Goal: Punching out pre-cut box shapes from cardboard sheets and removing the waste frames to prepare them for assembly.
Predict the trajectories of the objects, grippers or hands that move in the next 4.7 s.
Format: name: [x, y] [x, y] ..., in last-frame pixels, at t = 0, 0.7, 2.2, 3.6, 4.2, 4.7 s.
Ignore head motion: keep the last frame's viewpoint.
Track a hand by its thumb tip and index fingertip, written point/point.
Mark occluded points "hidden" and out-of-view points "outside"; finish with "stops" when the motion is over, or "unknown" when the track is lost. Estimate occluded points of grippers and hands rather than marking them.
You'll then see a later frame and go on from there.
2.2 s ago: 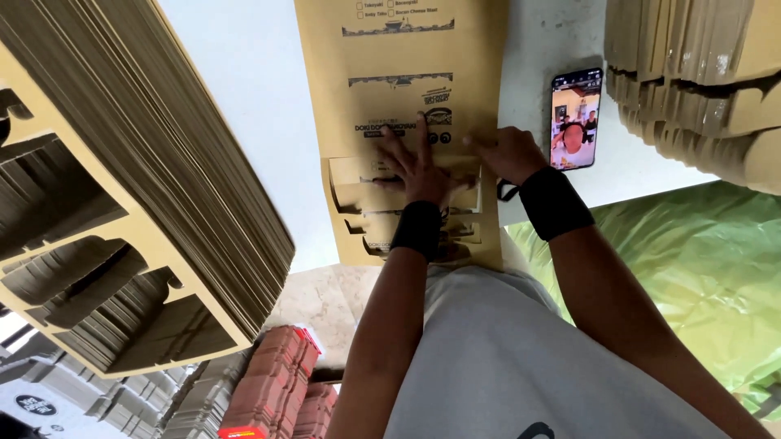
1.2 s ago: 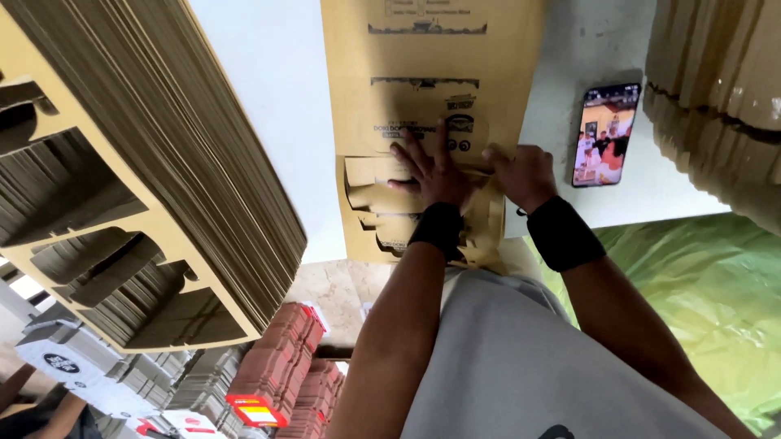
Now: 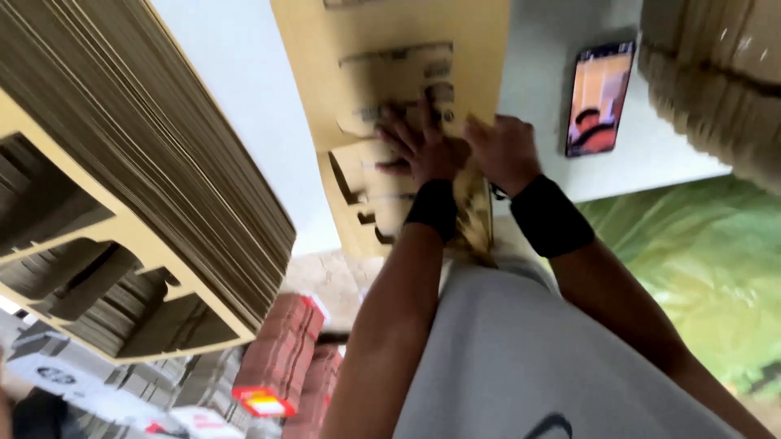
die-cut brown cardboard sheets: [403, 91] [409, 101] [419, 72] [430, 104] [422, 113] [417, 125]
bunch of printed cardboard box blanks: [393, 195] [428, 201] [386, 195] [427, 198] [415, 202] [415, 202]
left hand: [453, 138]/[422, 95] [456, 145]/[356, 132] [424, 155]/[374, 124] [467, 164]/[372, 124] [362, 233]/[344, 219] [351, 197]/[342, 177]
right hand: [476, 134]/[468, 129] [468, 112]/[476, 124] [453, 140]/[480, 128] [497, 180]/[527, 139] [495, 235]/[506, 220] [465, 248]/[497, 231]

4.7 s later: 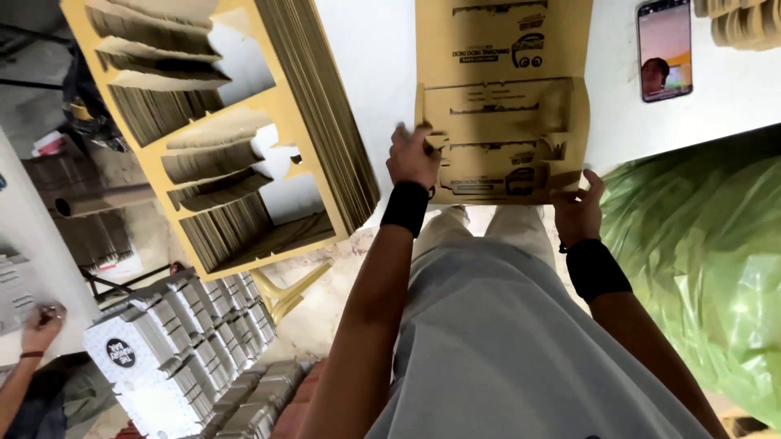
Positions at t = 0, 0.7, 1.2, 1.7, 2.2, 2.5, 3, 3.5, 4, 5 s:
die-cut brown cardboard sheets: [503, 67] [503, 55] [499, 66] [501, 64] [508, 65] [511, 65] [521, 30] [525, 6] [508, 75] [549, 20]
bunch of printed cardboard box blanks: [503, 140] [503, 140] [503, 140] [503, 134] [503, 132] [503, 132] [518, 165] [537, 173] outside [661, 156]
left hand: [436, 154]/[430, 133] [432, 148]/[434, 141] [430, 155]/[428, 124] [509, 203]/[513, 183] [511, 201]/[514, 195] [514, 199]/[515, 191] [534, 108]/[514, 116] [548, 41]/[532, 49] [528, 219]/[532, 208] [539, 155]/[557, 115]
right hand: [554, 191]/[585, 174] [560, 217]/[586, 210] [563, 190]/[570, 192] [564, 188]/[570, 194] [551, 205]/[545, 207] [525, 191]/[519, 188] [532, 177]/[535, 175] [569, 214]/[573, 209] outside outside/[727, 178]

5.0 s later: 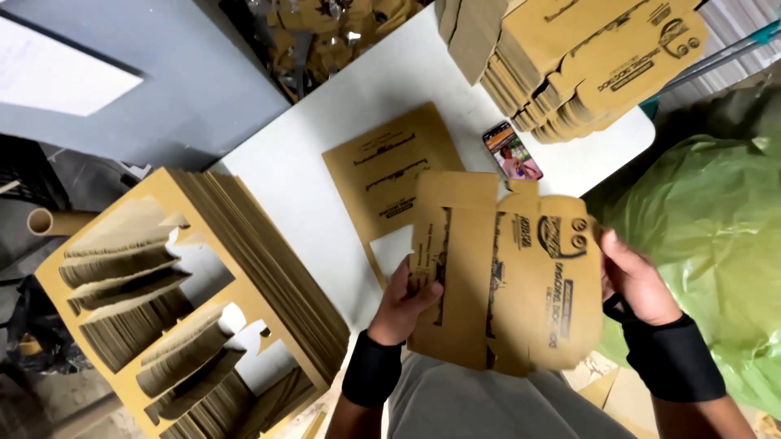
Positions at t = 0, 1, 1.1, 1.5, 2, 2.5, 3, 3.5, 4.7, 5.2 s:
bunch of printed cardboard box blanks: [503, 271] [599, 100] [552, 91] [611, 73] outside outside outside outside outside outside
left hand: [440, 283]/[444, 247] [603, 173]/[527, 146] [624, 161]/[565, 161] [512, 192]/[529, 143] outside outside outside [514, 21]/[476, 14] [512, 23]/outside [523, 4]/outside
right hand: [596, 236]/[573, 248] [778, 28]/[707, 50] [749, 99]/[671, 109] [753, 57]/[711, 65] outside outside outside outside outside outside

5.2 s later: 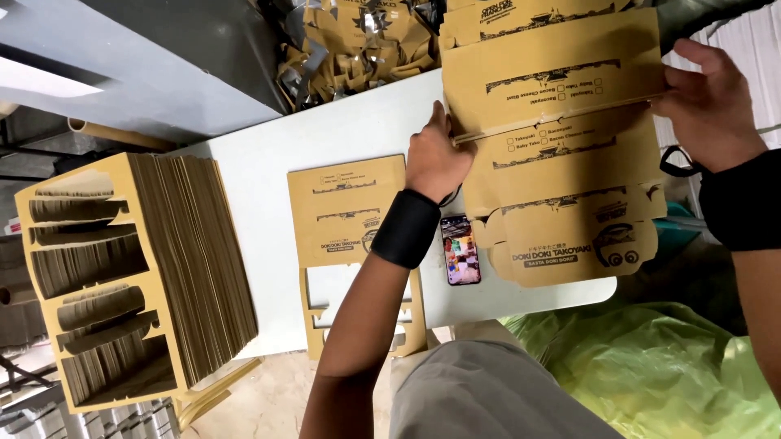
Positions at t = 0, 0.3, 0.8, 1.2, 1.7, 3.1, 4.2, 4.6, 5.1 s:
die-cut brown cardboard sheets: [348, 250] [348, 250] [348, 250] [348, 250] [348, 250] [348, 250] [342, 273] [315, 286] [267, 295]
bunch of printed cardboard box blanks: [549, 51] [549, 53] [552, 56] [552, 58] [552, 56] [535, 134] [535, 134] hidden hidden
left hand: [469, 145]/[456, 120] [470, 147]/[449, 96] [477, 138]/[472, 109] [484, 141]/[471, 113] [482, 143]/[470, 112] [375, 351]/[376, 338] [356, 370]/[364, 363] [321, 346]/[333, 336] [167, 389]/[204, 357]
right hand: [654, 104]/[677, 51] [648, 106]/[655, 60] [634, 109]/[645, 83] [634, 106]/[648, 86] [635, 106]/[647, 85] [676, 381]/[699, 334] [576, 353]/[570, 344] [546, 385]/[542, 377] [416, 376]/[414, 368]

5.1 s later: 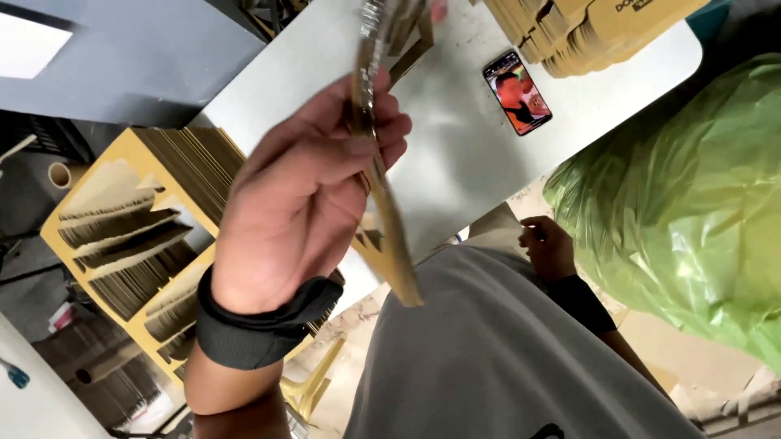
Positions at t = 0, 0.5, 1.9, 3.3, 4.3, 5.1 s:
die-cut brown cardboard sheets: [384, 110] [460, 133] [392, 148] [394, 143] [390, 141] [392, 155]
left hand: [364, 155]/[391, 97] [409, 274]/[438, 137] [306, 101]/[307, 94] [385, 154]/[380, 145] [371, 165]/[355, 151] [387, 251]/[370, 242]
right hand: [529, 232]/[522, 226] [479, 251]/[499, 194] [467, 173]/[473, 177] [463, 172]/[484, 168] [458, 167]/[486, 164] [462, 178]/[484, 183]

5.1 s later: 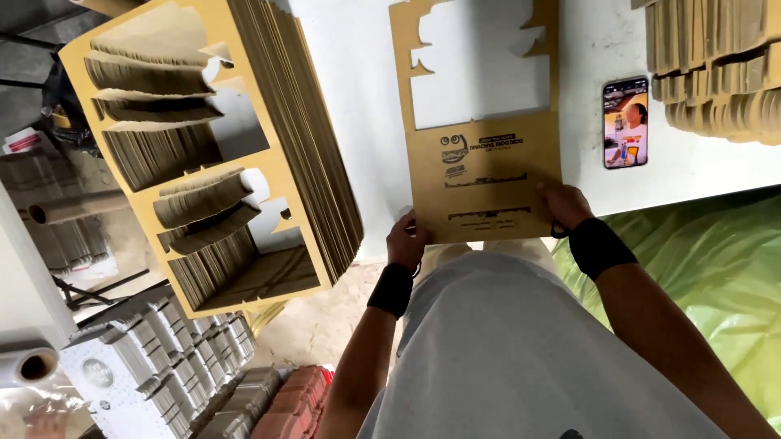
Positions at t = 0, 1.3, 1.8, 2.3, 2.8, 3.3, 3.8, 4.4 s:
left hand: [432, 227]/[414, 209] [437, 247]/[415, 215] [427, 214]/[418, 218] stops
right hand: [532, 185]/[546, 197] [536, 238]/[539, 195] [537, 240]/[542, 195] [534, 239]/[539, 193] [544, 244]/[550, 199] [570, 190]/[558, 203] [436, 221]/[447, 236] [417, 218]/[439, 230]

